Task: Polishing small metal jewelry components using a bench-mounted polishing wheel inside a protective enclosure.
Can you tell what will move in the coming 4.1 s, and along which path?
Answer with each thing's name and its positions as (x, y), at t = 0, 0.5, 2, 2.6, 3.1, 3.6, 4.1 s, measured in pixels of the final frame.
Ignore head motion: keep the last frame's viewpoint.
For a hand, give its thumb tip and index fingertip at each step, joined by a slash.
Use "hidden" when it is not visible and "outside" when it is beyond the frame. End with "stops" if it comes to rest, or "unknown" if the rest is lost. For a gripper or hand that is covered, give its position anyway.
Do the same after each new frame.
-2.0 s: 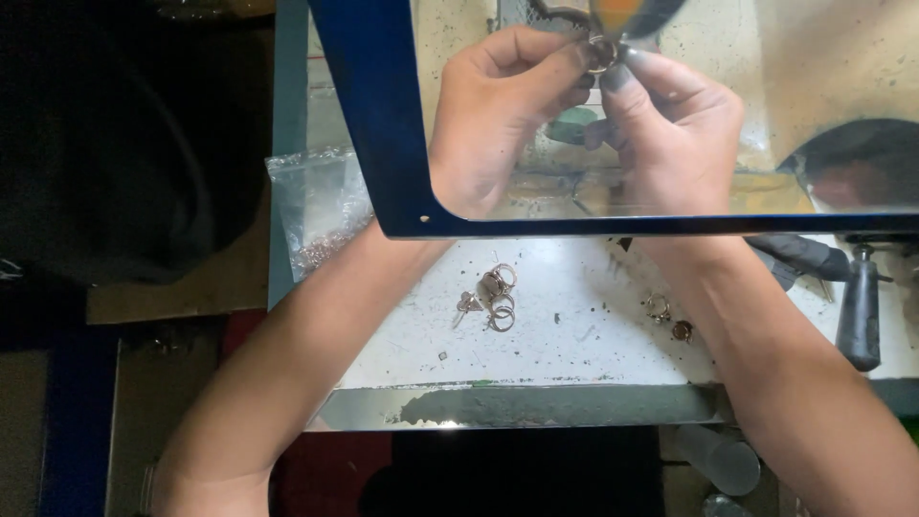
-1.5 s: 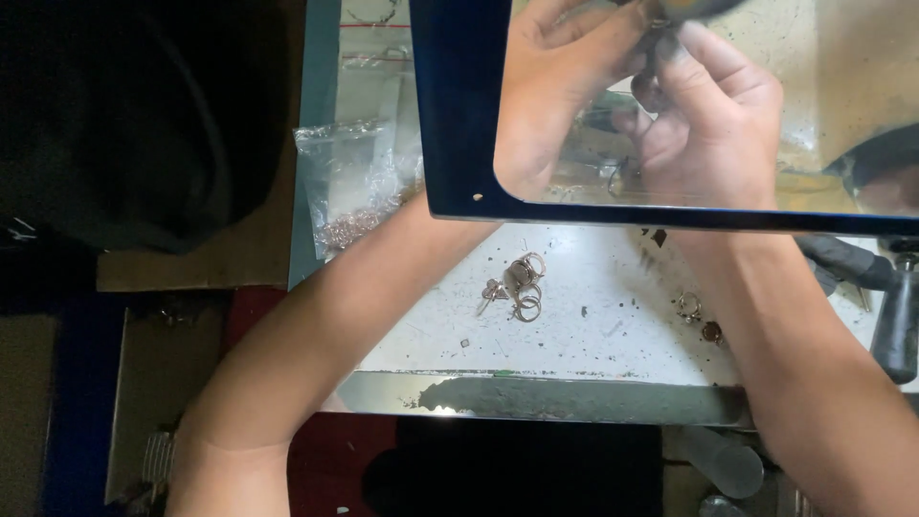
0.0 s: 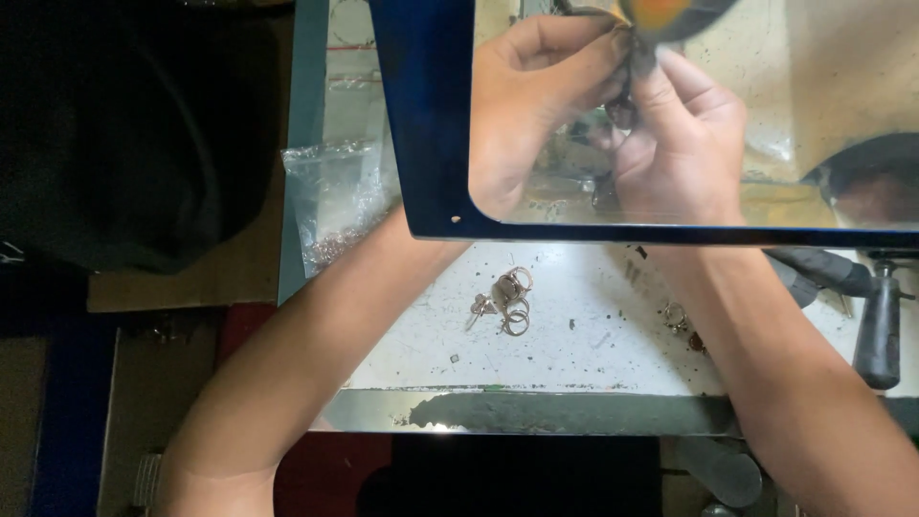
small metal ring: (629, 43) (645, 55) (636, 54) (636, 54) (627, 53) (633, 53) (640, 45)
left hand: (625, 42)/(621, 36) (634, 51)/(634, 44) (620, 53)/(612, 56) (628, 54)/(612, 47) (621, 53)/(613, 44) (620, 61)/(619, 37) (632, 48)/(607, 33)
right hand: (634, 59)/(616, 67) (657, 60)/(627, 81) (641, 72)/(626, 55) (650, 65)/(622, 58) (642, 67)/(616, 81) (636, 67)/(644, 56) (639, 57)/(644, 45)

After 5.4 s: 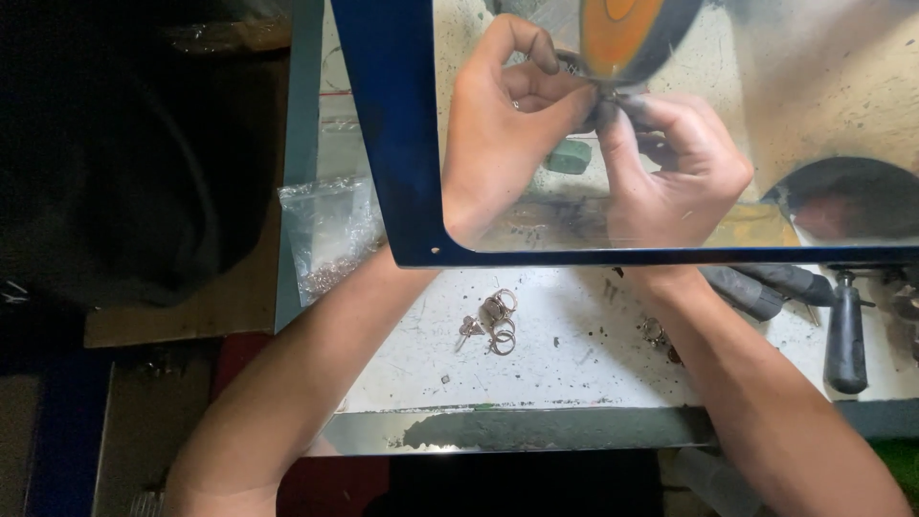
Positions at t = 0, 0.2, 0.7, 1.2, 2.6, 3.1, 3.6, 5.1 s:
small metal ring: (606, 93) (603, 90) (560, 71) (578, 86) (595, 98) (602, 92) (593, 85) (611, 88)
green polishing compound block: (569, 155) (569, 155) (574, 139) (580, 121) (571, 152) stops
left hand: (597, 93)/(547, 75) (594, 94)/(550, 74) (555, 69)/(529, 58) (561, 79)/(564, 56) (587, 101)/(587, 101) (595, 91)/(601, 98) (591, 85)/(598, 96) (613, 101)/(555, 44)
right hand: (606, 98)/(615, 103) (607, 97)/(616, 95) (571, 120)/(594, 97) (571, 128)/(597, 84) (600, 111)/(603, 106) (610, 102)/(613, 102) (607, 88)/(607, 88) (607, 99)/(590, 91)

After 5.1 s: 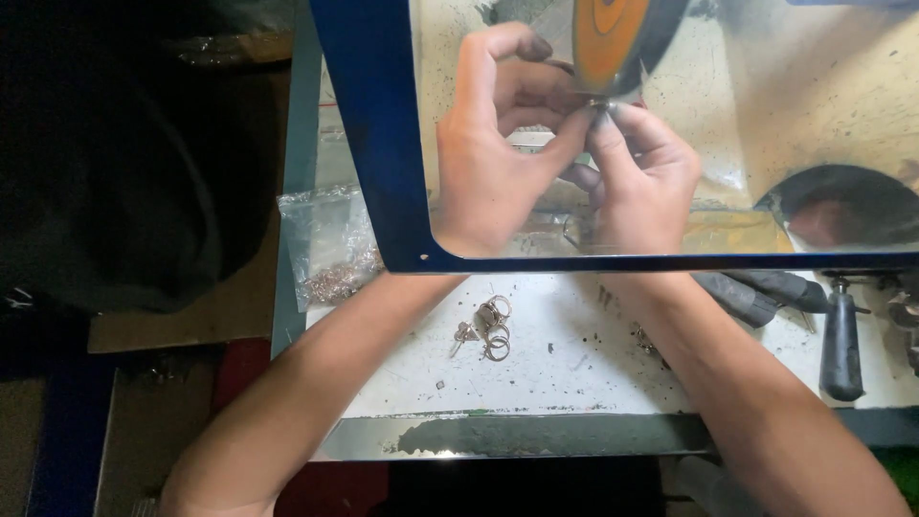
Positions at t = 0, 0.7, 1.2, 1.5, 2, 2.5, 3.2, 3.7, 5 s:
small metal ring: (599, 102) (594, 99) (586, 94) (583, 92) (591, 101) (622, 135) (588, 96) (582, 93) (599, 103)
left hand: (600, 114)/(542, 61) (595, 99)/(541, 49) (587, 100)/(542, 61) (584, 98)/(540, 60) (583, 113)/(531, 76) (610, 148)/(612, 123) (583, 106)/(531, 81) (573, 100)/(521, 79) (582, 108)/(537, 84)
right hand: (596, 112)/(580, 104) (590, 103)/(571, 116) (582, 99)/(567, 92) (583, 96)/(563, 94) (598, 110)/(586, 102) (625, 137)/(636, 119) (591, 104)/(587, 88) (583, 108)/(588, 84) (594, 112)/(600, 110)

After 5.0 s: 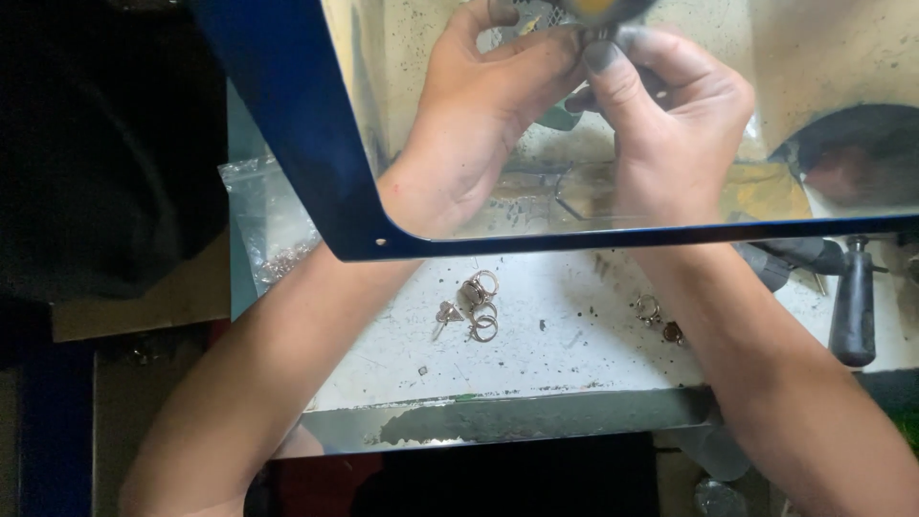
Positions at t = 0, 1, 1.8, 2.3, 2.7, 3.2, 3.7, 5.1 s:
small metal ring: (596, 34) (581, 31) (624, 53) (633, 64) (603, 51) (598, 38) (601, 36) (629, 55)
left hand: (575, 41)/(520, 14) (571, 39)/(524, 15) (597, 71)/outside (608, 79)/outside (597, 49)/outside (581, 37)/outside (592, 36)/(529, 7) (613, 76)/outside
right hand: (589, 46)/(596, 44) (577, 40)/(577, 55) (628, 80)/(627, 67) (634, 79)/(637, 58) (606, 80)/(608, 74) (602, 37)/(591, 51) (603, 36)/(602, 47) (618, 75)/(629, 43)

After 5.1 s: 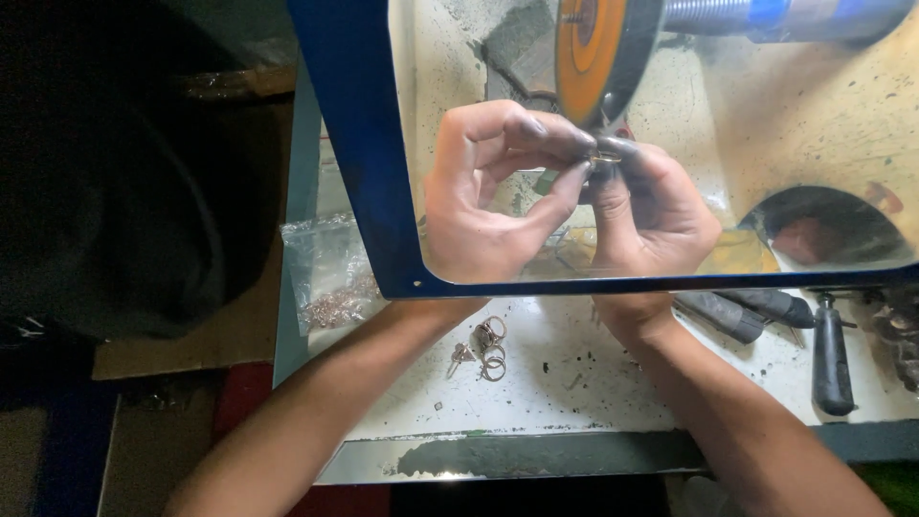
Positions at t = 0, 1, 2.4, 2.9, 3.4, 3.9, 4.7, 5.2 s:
small metal ring: (605, 158) (586, 141) (586, 144) (571, 137) (575, 138) (566, 147) (637, 337) (636, 352)
left hand: (591, 173)/(536, 129) (569, 143)/(544, 104) (581, 153)/(536, 111) (558, 136)/(531, 110) (564, 137)/(547, 120) (567, 162)/(550, 126) (491, 402)/(478, 385) (474, 402)/(472, 393)
right hand: (600, 169)/(608, 146) (589, 148)/(589, 146) (594, 160)/(578, 154) (569, 141)/(571, 146) (563, 143)/(564, 145) (564, 156)/(570, 160) (640, 329)/(654, 327) (648, 348)/(656, 338)

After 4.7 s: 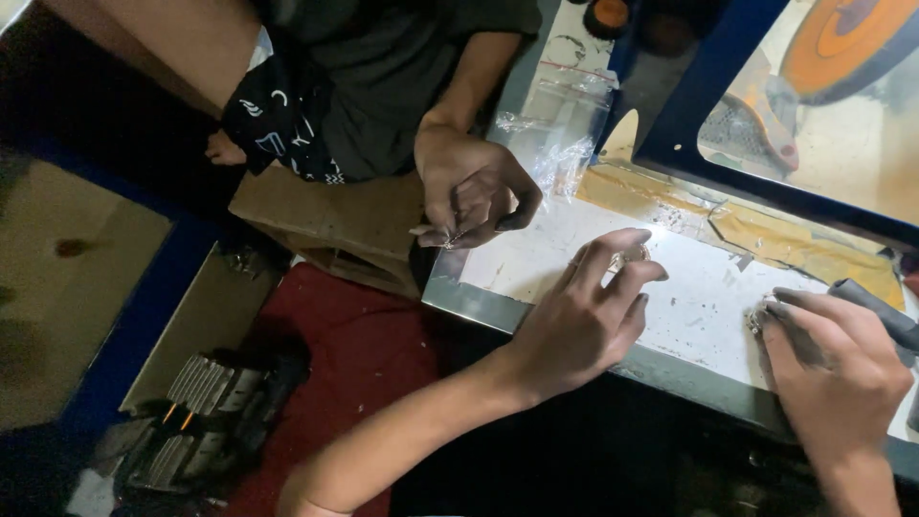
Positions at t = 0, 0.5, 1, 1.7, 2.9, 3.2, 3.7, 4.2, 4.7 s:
clear zip bag of small jewelry parts: (546, 155) (546, 155) (546, 155) (546, 155) (539, 188) (537, 191) (544, 177) (535, 188) (534, 192)
left hand: (641, 303)/(653, 274) (629, 296)/(637, 284) (633, 301)/(634, 300) (550, 264)/(537, 225) (533, 278)/(535, 246) (531, 284)/(530, 245) (477, 356)/(406, 328) (523, 262)/(514, 218) (524, 271)/(523, 249)
right hand: (763, 310)/(781, 309) (769, 324)/(785, 315) (767, 328)/(775, 319) (786, 323)/(797, 311) (795, 318)/(807, 314) (797, 318)/(810, 314) (806, 319)/(811, 312) (802, 328)/(814, 319) (801, 323)/(807, 319)

